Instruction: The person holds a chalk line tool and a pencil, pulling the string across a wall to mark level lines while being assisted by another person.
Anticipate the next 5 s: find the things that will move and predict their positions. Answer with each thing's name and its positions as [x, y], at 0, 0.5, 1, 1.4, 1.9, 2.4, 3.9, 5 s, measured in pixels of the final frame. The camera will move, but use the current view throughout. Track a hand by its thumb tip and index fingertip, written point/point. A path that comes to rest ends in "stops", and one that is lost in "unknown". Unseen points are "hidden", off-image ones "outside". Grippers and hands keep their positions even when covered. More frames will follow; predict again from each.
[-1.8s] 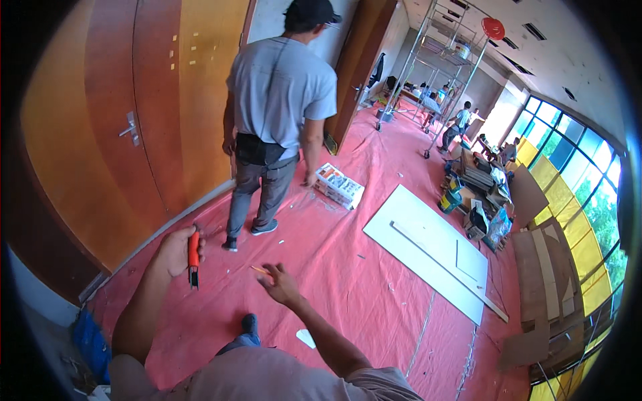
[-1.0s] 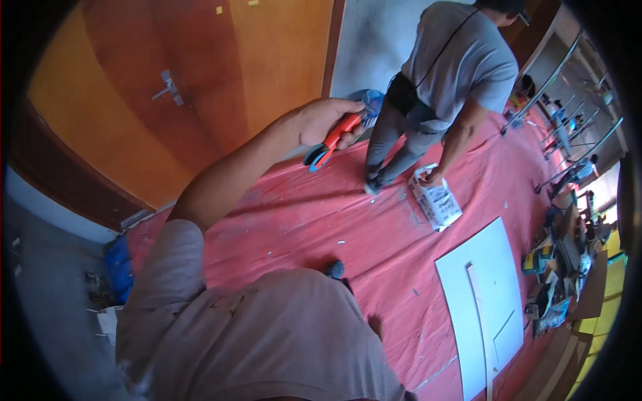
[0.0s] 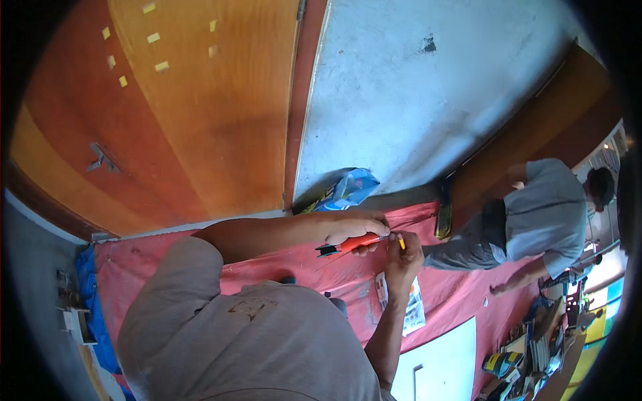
red chalk line reel: [351, 244] [383, 183] [413, 158] [415, 141] [427, 124] [434, 123] [444, 127] [442, 127]
yellow pencil: [401, 242] [435, 175] [467, 159] [477, 149] [486, 139] [497, 141] [500, 151] [498, 152]
left hand: [388, 232]/[384, 238] [403, 172]/[400, 174] [427, 149]/[424, 152] [429, 135]/[427, 138] [435, 119]/[434, 121] [441, 115]/[439, 117] [451, 117]/[449, 120] [448, 116]/[447, 118]
right hand: [392, 237]/[394, 236] [431, 171]/[434, 170] [465, 153]/[465, 155] [475, 142]/[475, 145] [482, 133]/[480, 135] [493, 137]/[492, 138] [499, 146]/[498, 149] [495, 146]/[493, 149]

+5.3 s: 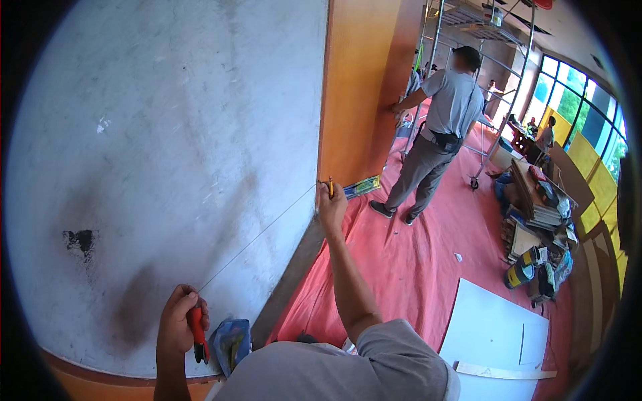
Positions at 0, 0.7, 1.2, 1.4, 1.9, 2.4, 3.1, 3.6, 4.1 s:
red chalk line reel: [198, 329] [198, 335] [198, 337] [200, 338] [202, 341] [200, 337] [215, 323] stops
yellow pencil: [331, 187] [331, 195] [330, 204] [336, 206] [332, 219] [296, 266] [276, 293] [274, 293] [284, 277]
left hand: [193, 295]/[194, 297] [191, 301]/[193, 303] [189, 304]/[192, 304] [192, 303]/[194, 304] [195, 308]/[198, 310] [186, 304]/[191, 310] [191, 304]/[197, 307] [189, 304]/[196, 309] [186, 299]/[195, 305]
right hand: [324, 184]/[325, 189] [323, 193]/[324, 195] [324, 200]/[327, 208] [331, 200]/[333, 208] [327, 218]/[329, 223] [293, 269]/[297, 272] [275, 299]/[277, 299] [274, 301]/[278, 300] [284, 285]/[290, 288]

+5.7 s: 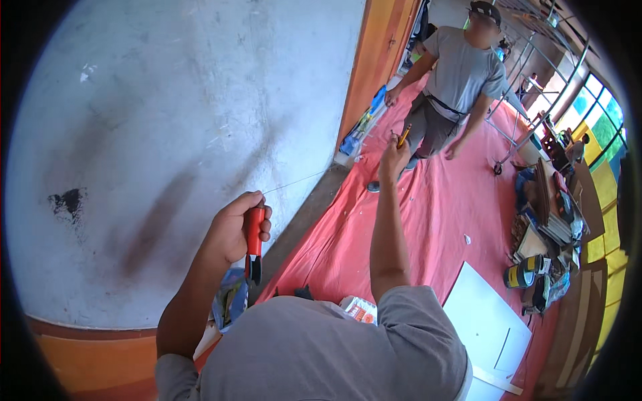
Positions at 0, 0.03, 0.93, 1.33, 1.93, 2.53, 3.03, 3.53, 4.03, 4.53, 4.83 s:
red chalk line reel: [255, 239] [257, 236] [271, 209] [252, 213] [224, 221] [176, 245] [154, 293] [127, 326] [110, 332] [109, 338] [109, 339]
yellow pencil: [404, 136] [404, 134] [395, 130] [372, 151] [346, 189] [314, 202] [310, 196] [280, 222] [256, 260] [257, 250] [255, 247]
left hand: [256, 196]/[257, 207] [260, 193]/[261, 203] [274, 167]/[274, 174] [258, 173]/[258, 179] [244, 185]/[243, 194] [187, 211]/[185, 215] [157, 248]/[158, 252] [126, 294]/[127, 295] [106, 305]/[103, 303] [101, 310]/[99, 310] [97, 310]/[97, 310]
right hand: [394, 136]/[391, 141] [395, 134]/[392, 138] [387, 130]/[387, 133] [363, 150]/[364, 149] [336, 190]/[335, 189] [311, 205]/[310, 201] [304, 205]/[305, 195] [276, 231]/[275, 226] [255, 264]/[255, 258] [257, 254]/[258, 250] [255, 251]/[256, 246]

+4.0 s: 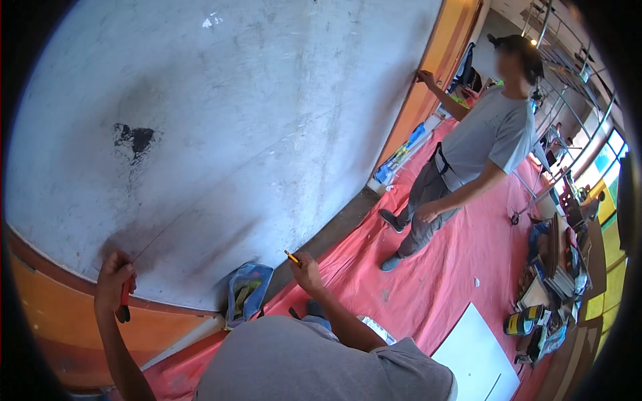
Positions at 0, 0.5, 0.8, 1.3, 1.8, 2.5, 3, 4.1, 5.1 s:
red chalk line reel: [125, 295] [123, 300] [123, 301] [121, 304] [122, 320] [112, 314] hidden hidden [108, 303]
yellow pencil: [293, 258] [296, 249] [295, 246] [297, 246] [292, 249] [305, 243] [292, 239] [279, 231] [278, 227]
left hand: [130, 265]/[127, 263] [122, 269]/[120, 268] [119, 268]/[117, 268] [115, 270]/[113, 270] [114, 286]/[113, 280] [112, 280]/[111, 279] [106, 274]/[105, 277] [93, 275]/[93, 278] [87, 274]/[88, 278]
right hand: [291, 262]/[293, 256] [295, 253]/[297, 249] [294, 249]/[296, 245] [295, 249]/[297, 244] [295, 253]/[295, 246] [299, 250]/[299, 244] [287, 247]/[288, 242] [274, 239]/[274, 233] [273, 237]/[273, 231]

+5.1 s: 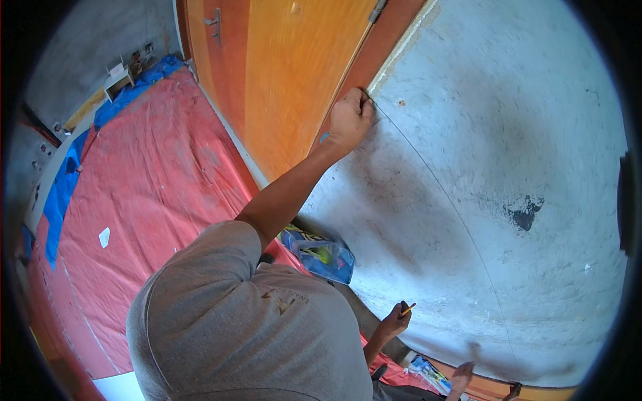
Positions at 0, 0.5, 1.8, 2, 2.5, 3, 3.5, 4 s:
red chalk line reel: [336, 127] [330, 130] [321, 124] [327, 128] stops
yellow pencil: [407, 310] [406, 309] [388, 297] stops
left hand: [369, 102]/[363, 102] [366, 102]/[361, 102] [353, 87]/[348, 84] stops
right hand: [399, 306]/[403, 304] [397, 305]/[401, 303] [386, 296]/[390, 296] stops

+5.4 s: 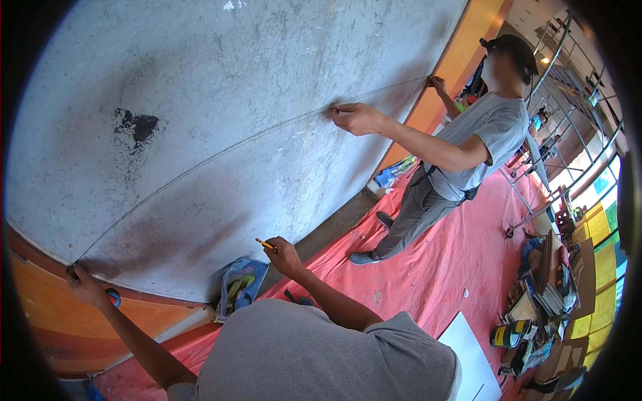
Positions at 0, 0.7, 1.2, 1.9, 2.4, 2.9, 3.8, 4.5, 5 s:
red chalk line reel: [105, 293] [107, 290] [105, 292] [106, 296] [163, 314] [225, 302] [242, 320] [247, 287] [239, 262]
yellow pencil: [266, 245] [268, 243] [266, 245] [267, 251] [247, 288] [237, 323] [322, 257] [389, 35] [382, 28]
left hand: [75, 265]/[75, 264] [74, 264]/[74, 265] [74, 264]/[75, 265] [76, 267]/[78, 268] [141, 280]/[142, 282] [216, 268]/[216, 272] [227, 292]/[240, 302] [229, 258]/[243, 269] [228, 236]/[239, 247]
right hand: [266, 248]/[266, 244] [266, 248]/[267, 243] [265, 248]/[266, 243] [268, 254]/[269, 249] [247, 294]/[245, 287] [227, 334]/[238, 306] [306, 261]/[310, 231] [375, 39]/[381, 35] [365, 30]/[366, 33]

